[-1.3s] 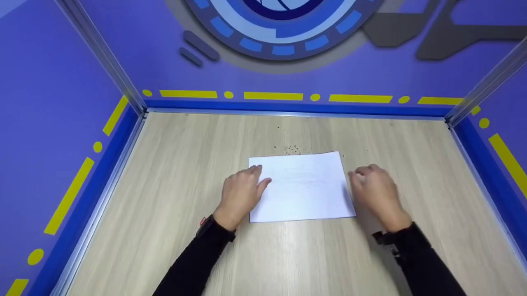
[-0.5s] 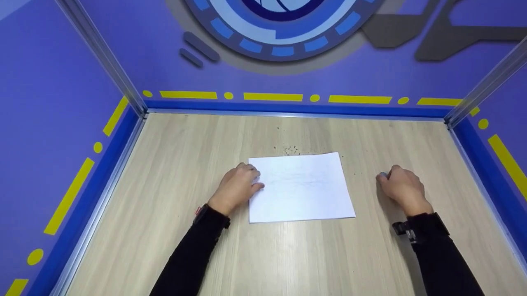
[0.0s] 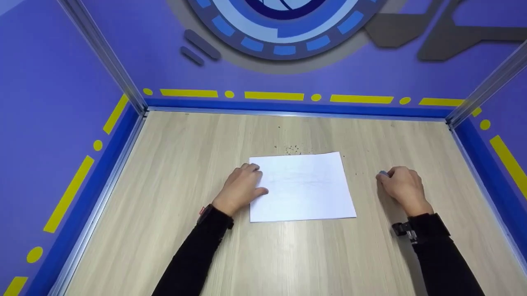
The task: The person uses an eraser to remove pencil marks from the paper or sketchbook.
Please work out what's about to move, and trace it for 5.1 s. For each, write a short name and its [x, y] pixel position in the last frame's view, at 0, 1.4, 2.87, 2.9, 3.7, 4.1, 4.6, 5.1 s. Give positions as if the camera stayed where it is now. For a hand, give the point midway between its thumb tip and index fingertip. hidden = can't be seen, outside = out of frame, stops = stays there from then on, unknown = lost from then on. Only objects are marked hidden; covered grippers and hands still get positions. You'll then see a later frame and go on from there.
small blue-gray eraser: [383, 173] [344, 172] [285, 165] [288, 165] [333, 163] [301, 165] [280, 165] [333, 163]
left hand: [267, 187] [279, 189] stops
right hand: [383, 181] [346, 180] [289, 174] [291, 174] [337, 171] [304, 173] [285, 174] [334, 171]

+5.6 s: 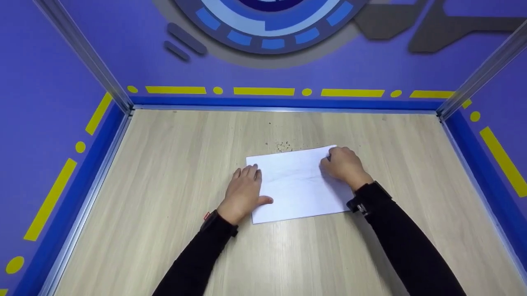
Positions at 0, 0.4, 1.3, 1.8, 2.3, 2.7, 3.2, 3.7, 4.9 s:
small blue-gray eraser: [329, 158] [291, 163] [305, 158] [335, 157] [305, 160] [281, 160] [324, 156] [337, 156] [317, 154]
right hand: [330, 166] [293, 171] [306, 166] [337, 165] [306, 167] [283, 168] [325, 165] [340, 164] [317, 161]

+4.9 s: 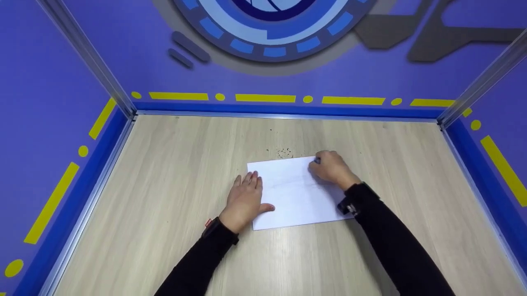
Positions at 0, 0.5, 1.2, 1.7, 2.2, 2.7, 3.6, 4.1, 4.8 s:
small blue-gray eraser: [317, 160] [340, 161] [290, 163] [327, 162] [339, 162] [311, 163] [333, 159] [332, 161] [288, 167]
right hand: [318, 167] [342, 169] [294, 172] [326, 170] [340, 171] [312, 171] [335, 167] [335, 168] [289, 175]

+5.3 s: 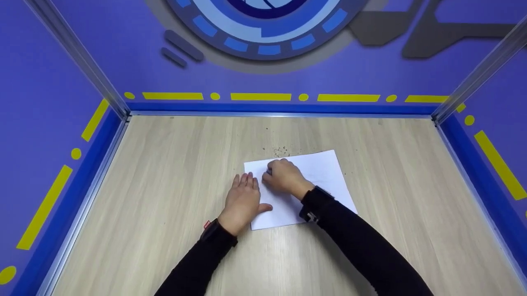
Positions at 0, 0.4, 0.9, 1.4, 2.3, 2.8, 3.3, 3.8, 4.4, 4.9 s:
small blue-gray eraser: [269, 171] [306, 167] [335, 167] [303, 170] [300, 168] [336, 169] [309, 171] [266, 174] [309, 169] [331, 171]
right hand: [273, 180] [308, 176] [337, 174] [303, 179] [303, 178] [338, 177] [309, 180] [270, 182] [311, 181] [333, 180]

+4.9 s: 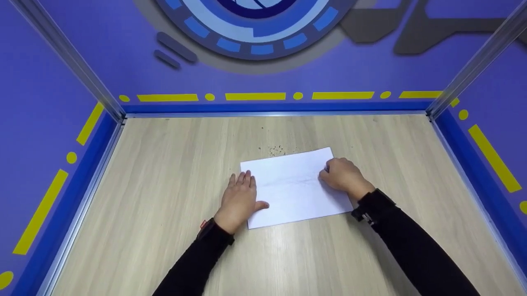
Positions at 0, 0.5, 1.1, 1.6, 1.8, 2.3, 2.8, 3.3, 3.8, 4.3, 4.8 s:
small blue-gray eraser: [327, 169] [287, 172] [266, 173] [322, 169] [331, 169] [321, 169] [280, 172] [264, 175] [322, 170] [330, 169] [285, 170]
right hand: [329, 178] [288, 181] [270, 183] [320, 180] [330, 180] [322, 178] [283, 182] [270, 184] [321, 179] [330, 180] [287, 180]

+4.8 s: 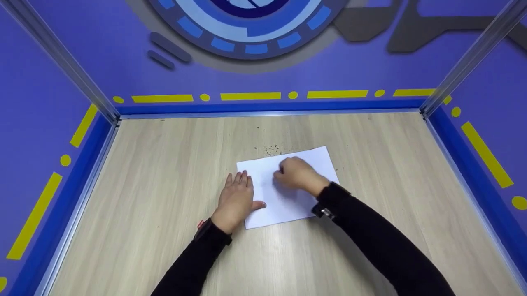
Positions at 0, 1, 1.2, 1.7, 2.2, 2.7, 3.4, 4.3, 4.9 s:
small blue-gray eraser: [282, 169] [330, 166] [330, 167] [312, 172] [259, 179] [296, 171] [324, 171] [261, 171] [309, 166]
right hand: [283, 179] [329, 176] [331, 176] [311, 182] [265, 187] [298, 182] [324, 180] [265, 182] [310, 178]

